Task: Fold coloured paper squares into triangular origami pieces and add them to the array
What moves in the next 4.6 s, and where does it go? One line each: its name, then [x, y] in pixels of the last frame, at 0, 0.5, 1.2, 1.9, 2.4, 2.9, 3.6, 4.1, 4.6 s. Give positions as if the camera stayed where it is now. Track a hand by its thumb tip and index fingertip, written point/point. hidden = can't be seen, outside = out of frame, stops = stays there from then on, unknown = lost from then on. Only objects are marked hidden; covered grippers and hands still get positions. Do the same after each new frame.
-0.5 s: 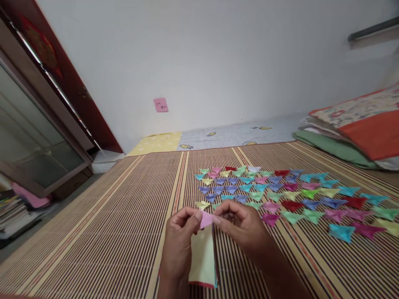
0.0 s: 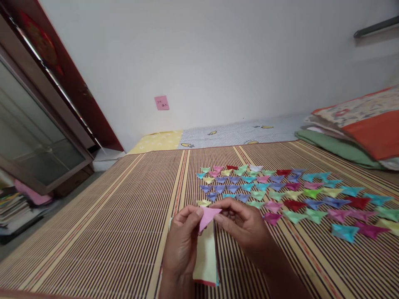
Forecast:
pink folded origami paper: [208, 216] [203, 213] [202, 211] [205, 215] [204, 212] [211, 214] [210, 211] [218, 219] [216, 220]
left hand: [204, 208]/[200, 221] [198, 204]/[202, 219] [207, 213]/[206, 199] [208, 216]/[211, 207] [204, 214]/[203, 198] [207, 215]/[209, 210] [207, 216]/[217, 216] [219, 213]/[217, 214] [217, 212]/[219, 227]
right hand: [215, 215]/[210, 210] [209, 216]/[201, 210] [211, 214]/[207, 217] [210, 217]/[202, 217] [212, 213]/[204, 217] [216, 208]/[214, 208] [217, 208]/[216, 206] [219, 207]/[218, 215] [217, 206]/[213, 214]

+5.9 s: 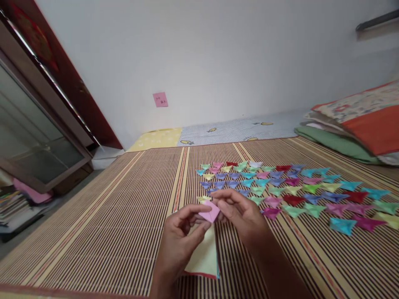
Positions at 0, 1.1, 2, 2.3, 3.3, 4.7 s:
pink folded origami paper: [211, 212] [203, 207] [205, 205] [206, 209] [208, 214] [200, 207]
left hand: [212, 222]/[212, 211] [204, 210]/[205, 212] [205, 207]/[201, 199] [209, 208]/[211, 214] [209, 212]/[206, 217] [204, 209]/[202, 202]
right hand: [217, 202]/[213, 201] [208, 210]/[209, 215] [207, 205]/[208, 207] [208, 207]/[207, 209] [209, 213]/[213, 215] [205, 210]/[201, 212]

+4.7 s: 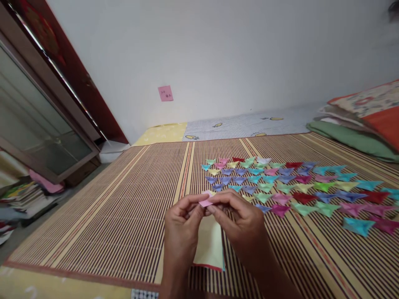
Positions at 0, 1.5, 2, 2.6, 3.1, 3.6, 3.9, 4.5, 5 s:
pink folded origami paper: [206, 201] [211, 197] [211, 198] [209, 198] [207, 197] [210, 193] [212, 192] [213, 197] [215, 201]
left hand: [210, 203]/[208, 196] [211, 199]/[207, 197] [210, 197]/[209, 196] [209, 197]/[205, 197] [207, 197]/[200, 199] [212, 200]/[205, 198] [212, 201]/[209, 198] [210, 198]/[211, 200] [214, 202]/[212, 199]
right hand: [212, 204]/[208, 206] [217, 198]/[218, 203] [216, 202]/[219, 204] [216, 197]/[218, 211] [215, 201]/[216, 205] [218, 197]/[215, 195] [218, 197]/[216, 188] [220, 198]/[215, 201] [218, 196]/[221, 201]

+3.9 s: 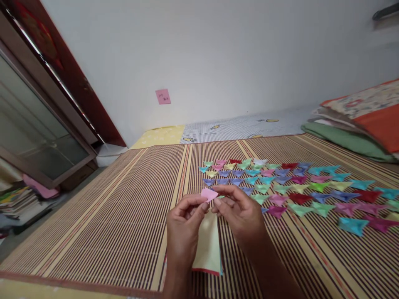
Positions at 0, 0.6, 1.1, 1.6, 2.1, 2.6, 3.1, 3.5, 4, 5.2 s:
pink folded origami paper: [209, 194] [209, 200] [211, 204] [208, 206] [205, 204] [208, 202] [209, 202] [209, 203] [202, 202] outside
left hand: [209, 204]/[206, 201] [206, 201]/[208, 203] [211, 205]/[209, 201] [209, 202]/[200, 203] [206, 203]/[198, 203] [212, 206]/[207, 203] [210, 204]/[204, 202] [211, 204]/[204, 194] [204, 203]/[202, 200] outside
right hand: [215, 199]/[212, 191] [216, 200]/[211, 204] [214, 198]/[217, 204] [215, 206]/[210, 207] [211, 208]/[208, 215] [214, 205]/[214, 212] [212, 202]/[214, 203] [211, 203]/[213, 213] [206, 209]/[209, 209] outside

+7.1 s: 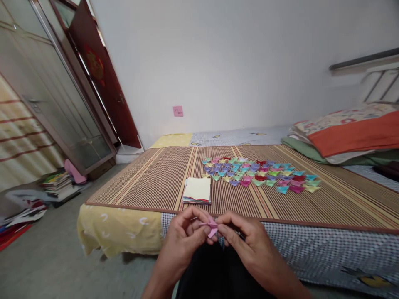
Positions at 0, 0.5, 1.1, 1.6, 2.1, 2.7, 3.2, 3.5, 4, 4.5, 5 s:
pink folded origami paper: [212, 228] [219, 228] [222, 226] [220, 220] [219, 218] [221, 221] [220, 225] [223, 229] [224, 225] [224, 228] [222, 229]
left hand: [216, 226]/[210, 226] [224, 221]/[221, 232] [226, 219]/[223, 231] [220, 215]/[218, 216] [219, 220]/[221, 220] [220, 222]/[224, 222] [219, 218]/[223, 220] [224, 221]/[228, 229] [222, 223]/[227, 232] [220, 222]/[220, 230] [221, 228]/[220, 225]
right hand: [217, 222]/[214, 234] [223, 219]/[220, 228] [228, 217]/[228, 228] [236, 215]/[233, 222] [230, 216]/[228, 222] [228, 215]/[228, 222] [227, 218]/[226, 227] [227, 223]/[230, 234] [230, 227]/[229, 236] stops

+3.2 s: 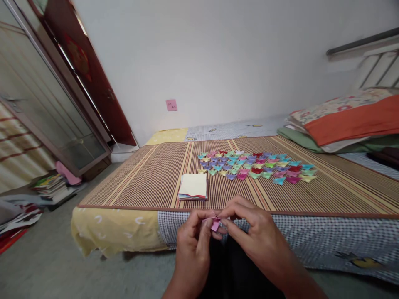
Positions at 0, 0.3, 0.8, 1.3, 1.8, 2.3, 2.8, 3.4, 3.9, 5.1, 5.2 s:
pink folded origami paper: [215, 223] [218, 228] [219, 224] [219, 227] [217, 228] [217, 231] [216, 233] [217, 234] [219, 234] [216, 228] [217, 228]
left hand: [213, 217]/[218, 218] [219, 220]/[223, 227] [217, 222]/[222, 231] [215, 221]/[215, 229] [216, 227]/[215, 224] [221, 227]/[216, 228] [222, 228]/[212, 228] [216, 229]/[220, 240] [217, 230]/[220, 242] [213, 224]/[216, 236] [213, 224]/[216, 236]
right hand: [223, 217]/[221, 225] [222, 221]/[225, 233] [225, 225]/[224, 235] [224, 224]/[227, 236] [225, 224]/[227, 236] [222, 227]/[224, 239] [225, 228]/[227, 244] [226, 230]/[229, 243] [227, 228]/[226, 237] [223, 224]/[224, 233] [223, 224]/[224, 233]

